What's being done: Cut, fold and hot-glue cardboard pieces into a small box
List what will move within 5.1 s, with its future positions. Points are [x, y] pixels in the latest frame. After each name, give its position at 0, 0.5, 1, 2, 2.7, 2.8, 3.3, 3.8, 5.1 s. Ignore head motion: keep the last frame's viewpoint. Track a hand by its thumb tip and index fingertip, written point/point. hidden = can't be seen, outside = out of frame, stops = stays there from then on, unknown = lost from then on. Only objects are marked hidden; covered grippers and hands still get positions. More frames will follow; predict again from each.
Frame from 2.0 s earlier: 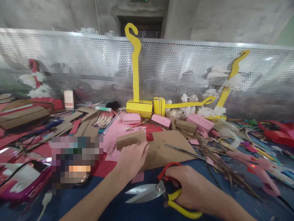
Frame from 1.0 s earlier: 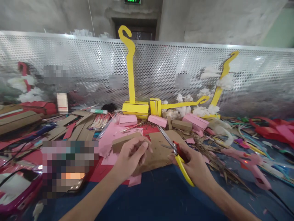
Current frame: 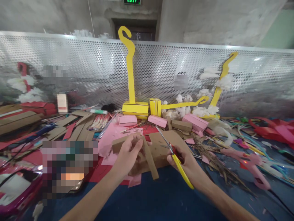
scissors with red and yellow handles: [173, 153] [173, 153] [173, 152] [169, 154] [169, 156] [168, 157] [164, 158] [161, 157] [163, 160]
narrow brown cardboard strip: [150, 158] [148, 159] [146, 156] [148, 137] [149, 137] [150, 138] [149, 140] [145, 142] [146, 150]
left hand: [144, 139]/[142, 141] [145, 141]/[142, 142] [144, 140]/[142, 141] [151, 146]/[147, 136] [150, 146]/[151, 143] [150, 144]/[151, 148] [152, 149]/[154, 146] [149, 146]/[151, 144] [153, 152]/[149, 155]
right hand: [165, 157]/[168, 156] [166, 156]/[168, 155] [167, 155]/[169, 157] [164, 160]/[171, 161] [164, 161]/[170, 160] [164, 162]/[170, 161] [165, 167]/[167, 164] [166, 172]/[168, 169] [161, 183]/[162, 161]

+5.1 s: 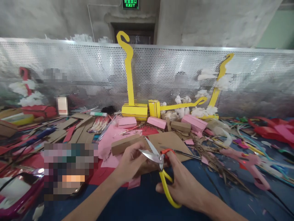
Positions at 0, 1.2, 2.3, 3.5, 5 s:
scissors with red and yellow handles: [162, 161] [161, 162] [164, 163] [171, 155] [168, 159]
narrow brown cardboard strip: [145, 152] [143, 150] [145, 159] [144, 153] [145, 158]
left hand: [152, 154]/[148, 156] [149, 151]/[148, 151] [154, 157]/[154, 157] [143, 141]/[142, 145] [148, 149]/[149, 155]
right hand: [161, 185]/[162, 162] [159, 183]/[163, 166] [157, 177]/[169, 170] [164, 161]/[172, 159] [166, 168]/[170, 157]

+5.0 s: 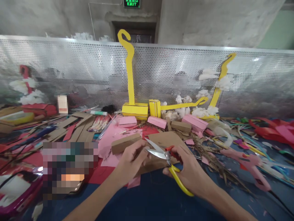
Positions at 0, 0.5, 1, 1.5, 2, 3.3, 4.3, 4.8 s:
narrow brown cardboard strip: [145, 157] [145, 160] [146, 159] [149, 156] [148, 154] [147, 155] [146, 158] [142, 164]
left hand: [149, 148]/[149, 155] [149, 153]/[150, 157] [149, 151]/[151, 159] [150, 150]/[150, 161] [148, 146]/[149, 156] [147, 145]/[152, 150] [146, 143]/[145, 144] [144, 143]/[143, 148]
right hand: [166, 168]/[170, 157] [165, 170]/[170, 159] [164, 169]/[175, 166] [163, 166]/[178, 169] [166, 161]/[174, 158] [166, 159]/[178, 164] [165, 158]/[169, 156] [165, 159]/[174, 161]

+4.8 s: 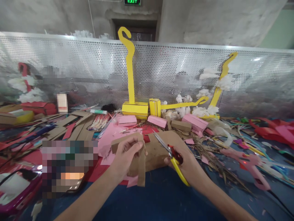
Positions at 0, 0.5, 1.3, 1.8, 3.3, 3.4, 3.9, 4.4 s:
scissors with red and yellow handles: [171, 154] [171, 155] [170, 154] [170, 154] [162, 154] stops
narrow brown cardboard strip: [142, 163] [136, 160] [134, 162] [136, 161] [153, 164] [153, 165] [154, 165] [156, 169]
left hand: [145, 142]/[144, 147] [144, 138]/[143, 144] [144, 139]/[144, 141] [145, 140]/[146, 146] [158, 165]/[158, 165] [158, 166]/[158, 166] [159, 163]/[162, 164] [160, 165]/[164, 168]
right hand: [165, 158]/[174, 160] [165, 159]/[171, 158] [165, 158]/[169, 155] [165, 159]/[172, 159] [164, 168]/[162, 167] [164, 166]/[163, 168] [168, 163]/[167, 166] [167, 166]/[166, 169]

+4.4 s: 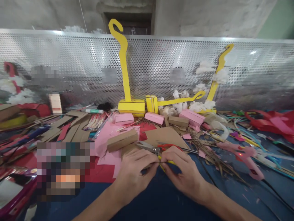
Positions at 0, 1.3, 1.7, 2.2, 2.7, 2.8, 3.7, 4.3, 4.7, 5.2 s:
narrow brown cardboard strip: [153, 166] [153, 161] [151, 160] [153, 162] [152, 161] [152, 162] [152, 163] [152, 161] [153, 161] [154, 159]

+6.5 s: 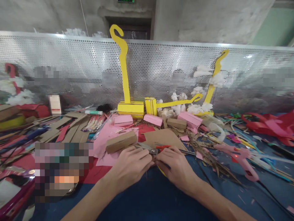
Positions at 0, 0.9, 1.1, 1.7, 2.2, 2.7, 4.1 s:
scissors with red and yellow handles: [155, 151] [155, 151] [155, 151] [155, 151] [156, 153] [170, 138] [162, 148]
narrow brown cardboard strip: [153, 159] [152, 154] [149, 151] [150, 154] [142, 148] [138, 147] [135, 166]
left hand: [153, 162]/[147, 165] [145, 154]/[147, 154] [147, 151]/[147, 158] [149, 155]/[150, 154] [145, 144]/[142, 150] [139, 142]/[139, 139] [142, 143]/[145, 151]
right hand: [157, 160]/[157, 165] [162, 155]/[162, 158] [166, 148]/[161, 149] [166, 147]/[160, 148] [172, 166]/[162, 155] [169, 146]/[172, 141] [167, 154]/[169, 143]

